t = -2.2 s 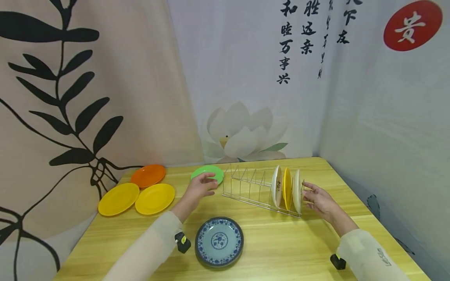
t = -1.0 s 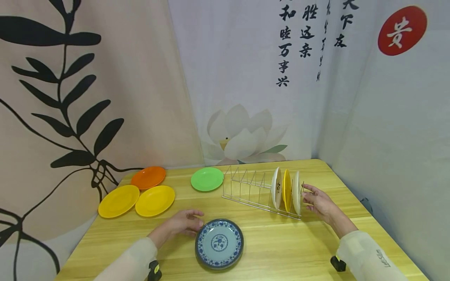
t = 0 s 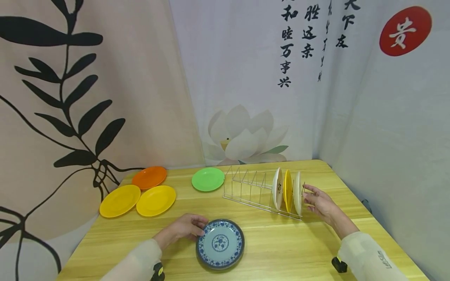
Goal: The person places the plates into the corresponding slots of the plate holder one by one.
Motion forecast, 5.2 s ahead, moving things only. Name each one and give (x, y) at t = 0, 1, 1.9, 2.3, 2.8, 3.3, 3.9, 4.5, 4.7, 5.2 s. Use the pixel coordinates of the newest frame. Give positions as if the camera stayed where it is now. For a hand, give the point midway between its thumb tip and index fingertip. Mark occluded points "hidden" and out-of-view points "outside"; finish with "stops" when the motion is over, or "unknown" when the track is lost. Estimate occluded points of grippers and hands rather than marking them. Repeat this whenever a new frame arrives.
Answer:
blue and white patterned plate: (220, 243) (221, 233) (215, 208) (213, 192) (219, 178) (226, 172) (243, 166) (255, 168) (258, 169) (263, 173)
left hand: (202, 228) (201, 220) (193, 200) (191, 186) (199, 173) (207, 167) (225, 161) (239, 161) (243, 162) (250, 165)

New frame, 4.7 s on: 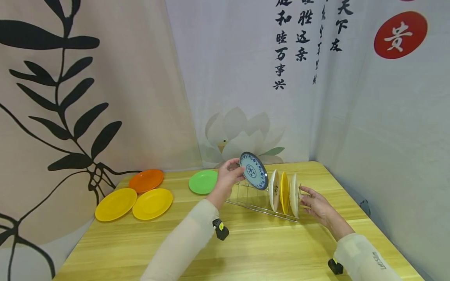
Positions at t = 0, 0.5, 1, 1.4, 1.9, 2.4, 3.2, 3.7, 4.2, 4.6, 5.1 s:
blue and white patterned plate: (254, 171) (259, 175) (263, 182) (264, 188) stops
green plastic plate: (203, 182) (203, 182) (203, 182) (203, 182) (203, 182) (203, 182) (203, 182) (203, 182) (203, 182) (203, 170) (203, 168)
left hand: (239, 164) (246, 166) (253, 172) (250, 177) (239, 174) (223, 173) (193, 177) (182, 185) (185, 188) stops

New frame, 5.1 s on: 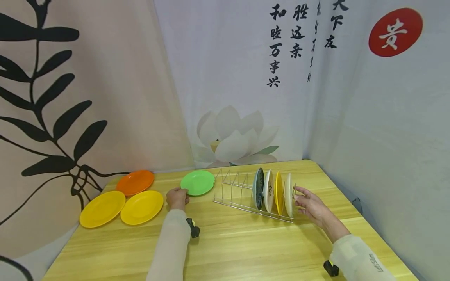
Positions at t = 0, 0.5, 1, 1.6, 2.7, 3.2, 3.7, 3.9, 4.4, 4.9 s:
green plastic plate: (198, 183) (200, 181) (197, 182) (191, 182) (196, 167) (210, 162) (224, 160) (231, 162) (242, 170) (245, 178)
left hand: (180, 190) (184, 188) (182, 186) (176, 182) (180, 166) (194, 160) (210, 158) (217, 159) (229, 166) (234, 173)

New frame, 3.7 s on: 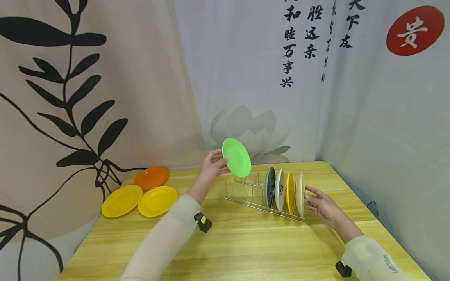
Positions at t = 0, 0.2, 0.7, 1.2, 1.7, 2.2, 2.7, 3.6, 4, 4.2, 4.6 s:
green plastic plate: (236, 158) (243, 160) (253, 168) (257, 176) (259, 185) stops
left hand: (222, 155) (229, 157) (241, 164) (246, 171) (249, 175) (243, 174) (222, 174) (155, 181) (123, 196) (112, 203) (108, 210)

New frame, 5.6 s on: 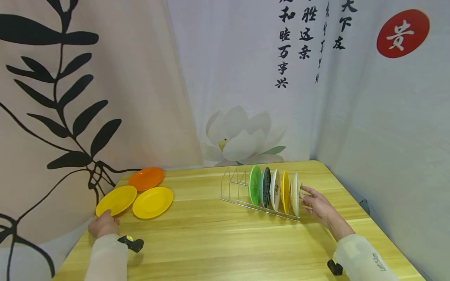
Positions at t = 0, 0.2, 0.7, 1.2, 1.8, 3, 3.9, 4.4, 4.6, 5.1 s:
yellow plastic plate: (116, 201) (115, 200) (114, 200) (116, 196) (117, 191) (161, 169) (194, 164) (212, 163) (217, 163) (231, 163)

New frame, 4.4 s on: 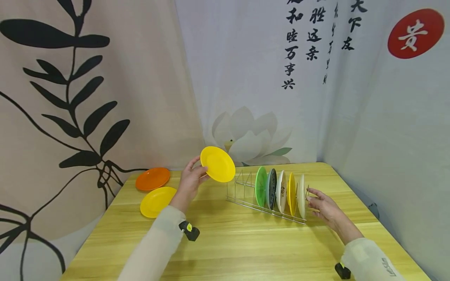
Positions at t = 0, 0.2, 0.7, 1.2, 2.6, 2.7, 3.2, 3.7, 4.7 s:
yellow plastic plate: (218, 164) (223, 164) (237, 164) (244, 171) (251, 184) stops
left hand: (201, 161) (206, 161) (222, 160) (231, 165) (229, 173) (227, 173) (204, 174) (178, 179) (129, 196)

